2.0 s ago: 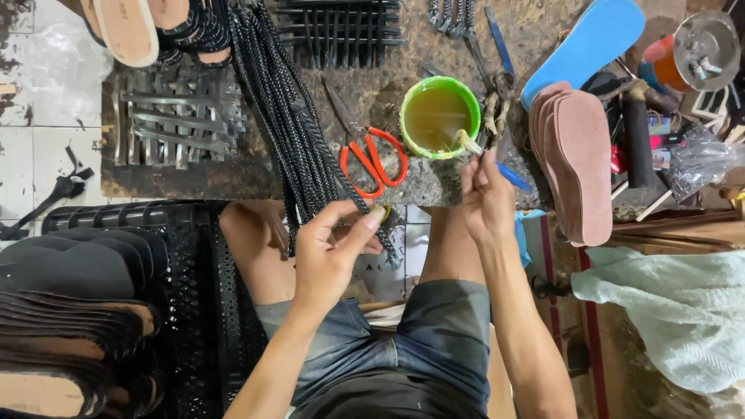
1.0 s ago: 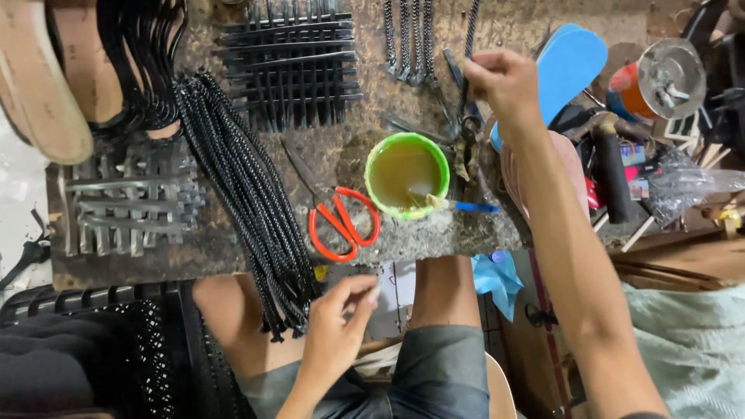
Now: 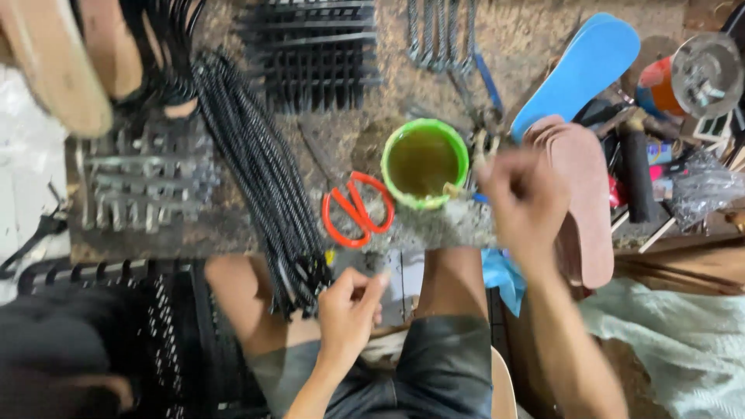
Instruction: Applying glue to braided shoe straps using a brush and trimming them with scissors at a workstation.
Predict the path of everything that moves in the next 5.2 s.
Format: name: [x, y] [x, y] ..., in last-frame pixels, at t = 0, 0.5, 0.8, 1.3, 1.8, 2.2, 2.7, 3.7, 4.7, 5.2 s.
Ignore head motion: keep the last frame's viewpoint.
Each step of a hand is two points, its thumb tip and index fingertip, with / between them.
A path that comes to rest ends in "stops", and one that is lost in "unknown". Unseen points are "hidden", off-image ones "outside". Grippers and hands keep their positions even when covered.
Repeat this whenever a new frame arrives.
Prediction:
black braided strap: hidden hidden hidden [280, 329] outside outside [386, 380] outside outside outside
left hand: [384, 277]/[374, 300] [336, 350]/[333, 352] [240, 264]/[244, 261] [272, 292]/[281, 276] [316, 401]/[325, 379] [337, 415]/[336, 379] outside/[375, 394] [352, 412]/[339, 413] [304, 414]/[279, 400] [302, 408]/[274, 396]
right hand: [489, 161]/[497, 175] [344, 300]/[343, 285] [263, 288]/[270, 264] [297, 361]/[302, 347] [387, 386]/[384, 369] [402, 408]/[411, 386] [377, 406]/[377, 394] outside/[360, 417] outside outside

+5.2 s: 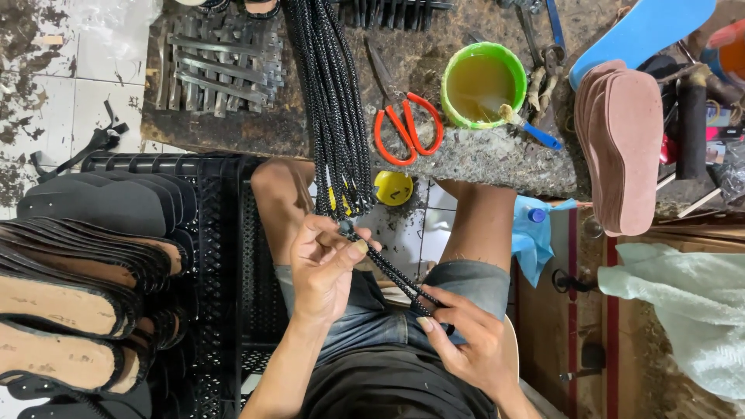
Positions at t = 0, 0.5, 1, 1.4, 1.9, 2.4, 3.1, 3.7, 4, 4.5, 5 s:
red-handled scissors: [398, 113] [398, 113] [398, 113] [398, 113] [398, 113] [398, 113] [401, 144] [415, 300] [427, 295] [427, 297] [420, 279]
black braided strap: [390, 271] [380, 255] [382, 252] [386, 250] [425, 282] [409, 264] [358, 245] [366, 245] [397, 255] [401, 255] [392, 241]
left hand: [359, 249]/[337, 231] [327, 224]/[303, 217] [320, 221]/[297, 214] [332, 222]/[296, 199] [409, 273]/[417, 268] [401, 260]/[400, 259] [371, 235]/[370, 224] [373, 241]/[375, 219] [394, 262]/[396, 252] [392, 260]/[394, 247] [396, 251]/[397, 231]
right hand: [424, 317]/[436, 326] [435, 313]/[456, 297] [444, 303]/[454, 291] [453, 296]/[466, 296] [424, 297]/[439, 277] [415, 261]/[421, 261] [404, 174]/[418, 146] [435, 319]/[399, 328] [445, 313]/[403, 311] [450, 312]/[411, 317] [431, 282]/[420, 319]

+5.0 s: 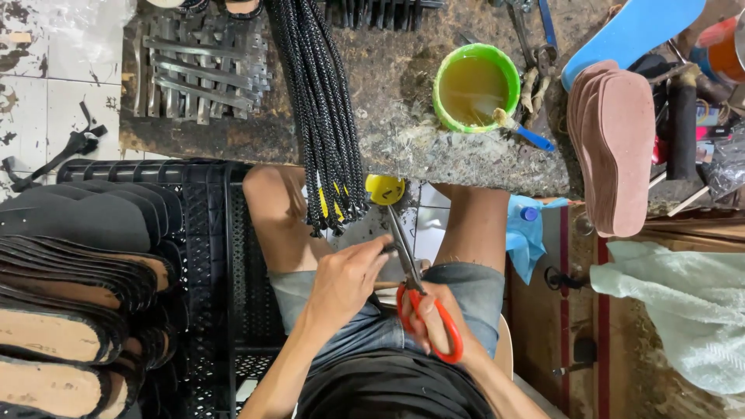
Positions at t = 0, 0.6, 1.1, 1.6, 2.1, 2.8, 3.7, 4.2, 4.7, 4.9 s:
red-handled scissors: [417, 291] [389, 111] stops
blue-handled glue brush: [525, 133] [525, 133] [536, 135] [565, 161] [517, 90] [548, 248] [535, 250] [537, 285] [520, 298] [531, 300]
black braided strap: [387, 250] [352, 87] [387, 166] [410, 237] [402, 247] [406, 302] [398, 245] [370, 167] stops
short black braided strap: hidden [356, 55] [358, 85] stops
left hand: [390, 261]/[391, 240] [375, 81]/[353, 68] [401, 139]/[388, 131] [419, 210]/[411, 188] [416, 228]/[403, 208] [424, 271]/[427, 235] [399, 201]/[393, 180] [408, 206]/[409, 193] stops
right hand: [428, 297]/[417, 331] [386, 141]/[396, 122] [536, 121]/[520, 127] [556, 154]/[540, 155] [491, 83]/[496, 80] [494, 244]/[507, 236] [483, 256]/[511, 224] [501, 274]/[507, 255] [475, 284]/[482, 269] [493, 283]/[498, 270]

